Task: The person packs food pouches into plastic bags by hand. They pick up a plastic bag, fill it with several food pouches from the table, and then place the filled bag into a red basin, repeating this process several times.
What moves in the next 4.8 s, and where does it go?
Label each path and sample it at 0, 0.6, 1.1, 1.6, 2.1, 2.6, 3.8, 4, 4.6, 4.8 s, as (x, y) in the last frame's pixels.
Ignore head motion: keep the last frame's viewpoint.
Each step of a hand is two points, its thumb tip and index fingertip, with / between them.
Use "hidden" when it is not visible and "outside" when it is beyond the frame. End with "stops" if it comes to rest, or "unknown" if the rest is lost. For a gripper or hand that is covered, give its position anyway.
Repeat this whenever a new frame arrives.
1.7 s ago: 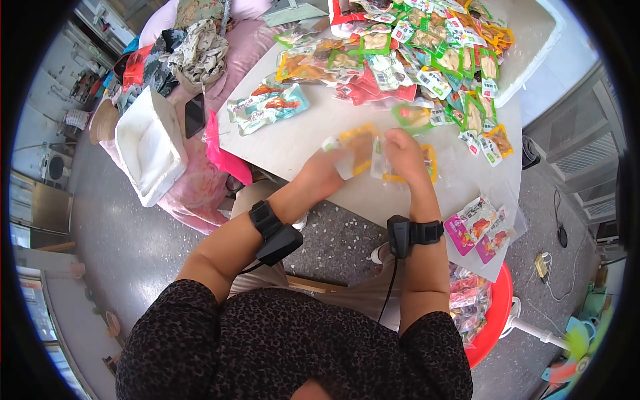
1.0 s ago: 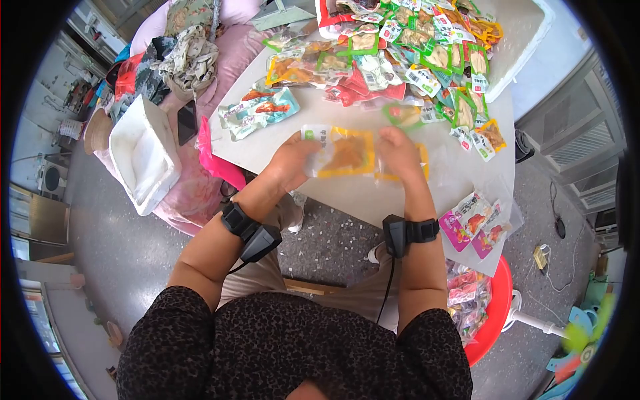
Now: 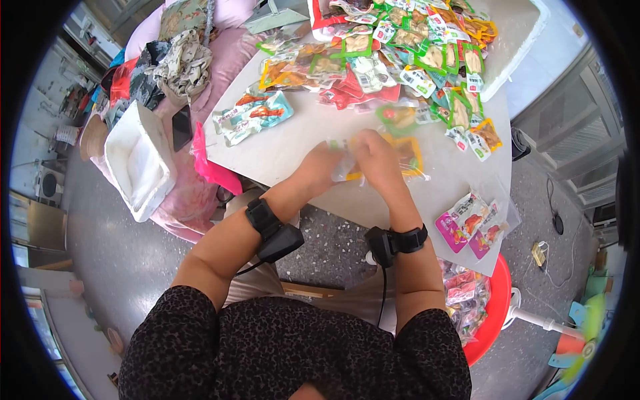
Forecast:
yellow and white food pouch: (350, 161) (383, 147) hidden hidden hidden hidden hidden hidden hidden hidden
yellow and white food pouch: (281, 74) (281, 74) (281, 74) (283, 76) (274, 80) (311, 172) (306, 170) (317, 168) (346, 162) (379, 157)
left hand: (342, 150)/(350, 146) (354, 138)/(375, 143) (320, 136)/(321, 131) (263, 81)/(260, 83) (264, 87)/(265, 83) (279, 185)/(278, 179) (284, 171)/(294, 165) (296, 170)/(306, 164) (337, 165)/(346, 163) (348, 170)/(349, 170)
right hand: (362, 146)/(361, 136) (351, 152)/(347, 143) (353, 152)/(351, 144) (353, 152)/(351, 145) (354, 152)/(352, 144) (354, 151)/(353, 143) (355, 147)/(354, 138) (358, 146)/(357, 138) (351, 150)/(349, 142) (348, 154)/(345, 146)

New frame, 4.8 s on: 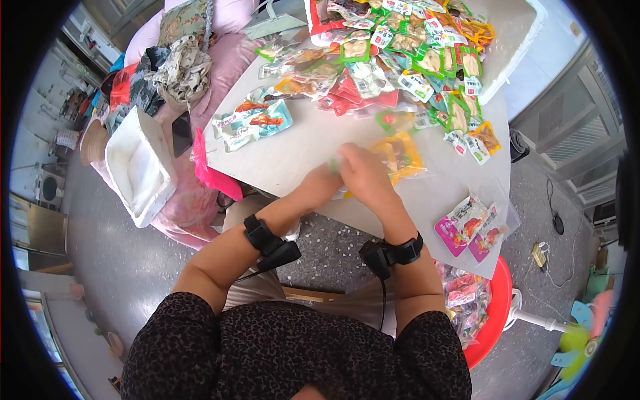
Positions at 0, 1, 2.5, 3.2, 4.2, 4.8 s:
clear plastic bag with yellow pouches: (395, 160) (345, 207) (288, 289) (289, 284) (319, 327) (458, 306)
left hand: (347, 176)/(348, 176) (323, 202)/(328, 196) (259, 236)/(270, 204) (276, 260)/(282, 260) (276, 266)/(276, 268) (244, 226)/(244, 223)
right hand: (347, 161)/(344, 153) (348, 177)/(347, 163) (311, 274)/(312, 271) (322, 301)/(329, 281) (333, 342)/(335, 335) (475, 306)/(476, 306)

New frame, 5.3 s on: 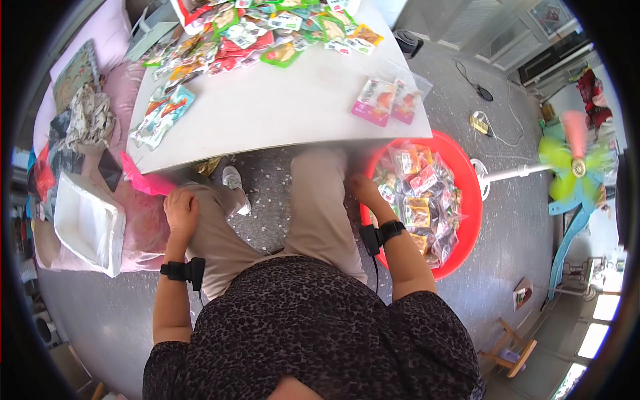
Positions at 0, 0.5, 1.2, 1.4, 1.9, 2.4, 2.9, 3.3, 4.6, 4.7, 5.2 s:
clear plastic zip bag: hidden hidden hidden hidden hidden hidden (82, 229) (85, 228) (183, 222) (190, 207) (212, 118)
left hand: (194, 200)/(192, 197) (158, 375)/(151, 312) outside (141, 216)/(146, 198) (106, 229)/(102, 230) (89, 235)/(91, 236) (90, 234)/(87, 237) (91, 230)/(94, 239) (109, 187)/(118, 188) (125, 173)/(130, 175) (174, 115)/(170, 112)
right hand: (353, 182)/(352, 182) (295, 168)/(295, 163) (295, 168)/(293, 164) (296, 169)/(294, 165) (296, 169)/(295, 165) (297, 171)/(296, 165) (297, 170)/(296, 166) (299, 171)/(298, 166) (240, 176)/(235, 176) (240, 158)/(238, 159) (234, 89)/(237, 89)

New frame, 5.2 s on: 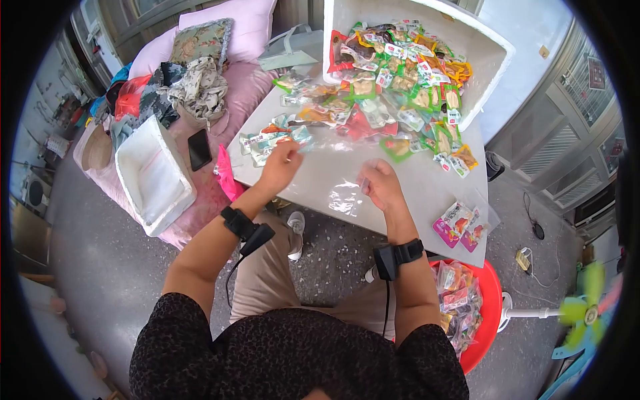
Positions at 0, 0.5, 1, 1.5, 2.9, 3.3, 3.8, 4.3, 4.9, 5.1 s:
clear plastic zip bag: (332, 180) (337, 171) (344, 171) (369, 182) (392, 186) (389, 199) (375, 201) (370, 198) (386, 184) (388, 180)
red food pouch: (358, 124) (358, 124) (358, 124) (358, 124) (331, 164) (333, 156) (335, 172) (341, 187) (357, 174) (352, 169)
left hand: (300, 156)/(296, 150) (357, 188)/(349, 181) (349, 177)/(347, 178) (363, 170)/(359, 170) (307, 159)/(317, 159) (314, 160)/(310, 155) (317, 172)/(313, 161) (328, 186)/(324, 179) (351, 173)/(348, 168) (341, 174)/(336, 165)
right hand: (363, 169)/(364, 170) (359, 175)/(357, 175) (359, 172)/(356, 171) (383, 162)/(384, 160) (392, 164)/(394, 156) (372, 173)/(373, 169) (364, 180)/(361, 176) (362, 176)/(361, 169) (365, 169)/(365, 164) (364, 169)/(363, 164)

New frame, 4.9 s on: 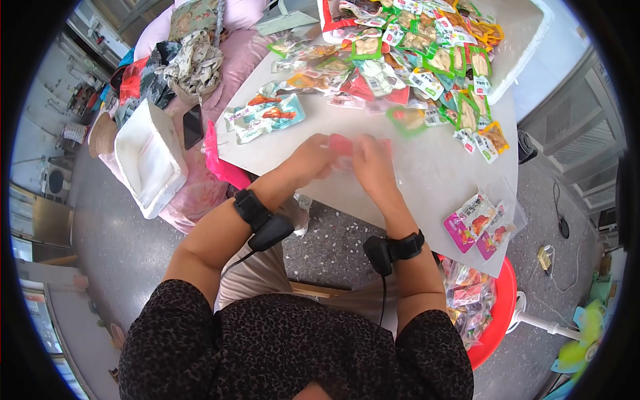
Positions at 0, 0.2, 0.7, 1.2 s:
clear plastic zip bag: (385, 167) (385, 163) (399, 160) (395, 174)
red food pouch: (348, 153) (340, 148) (387, 151) (388, 180)
left hand: (339, 152)/(338, 145) (325, 154)/(322, 142) (346, 166)/(347, 163) (357, 155)/(355, 152)
right hand: (358, 148)/(358, 141) (353, 149)/(353, 141) (347, 154)/(347, 144) (371, 144)/(371, 134)

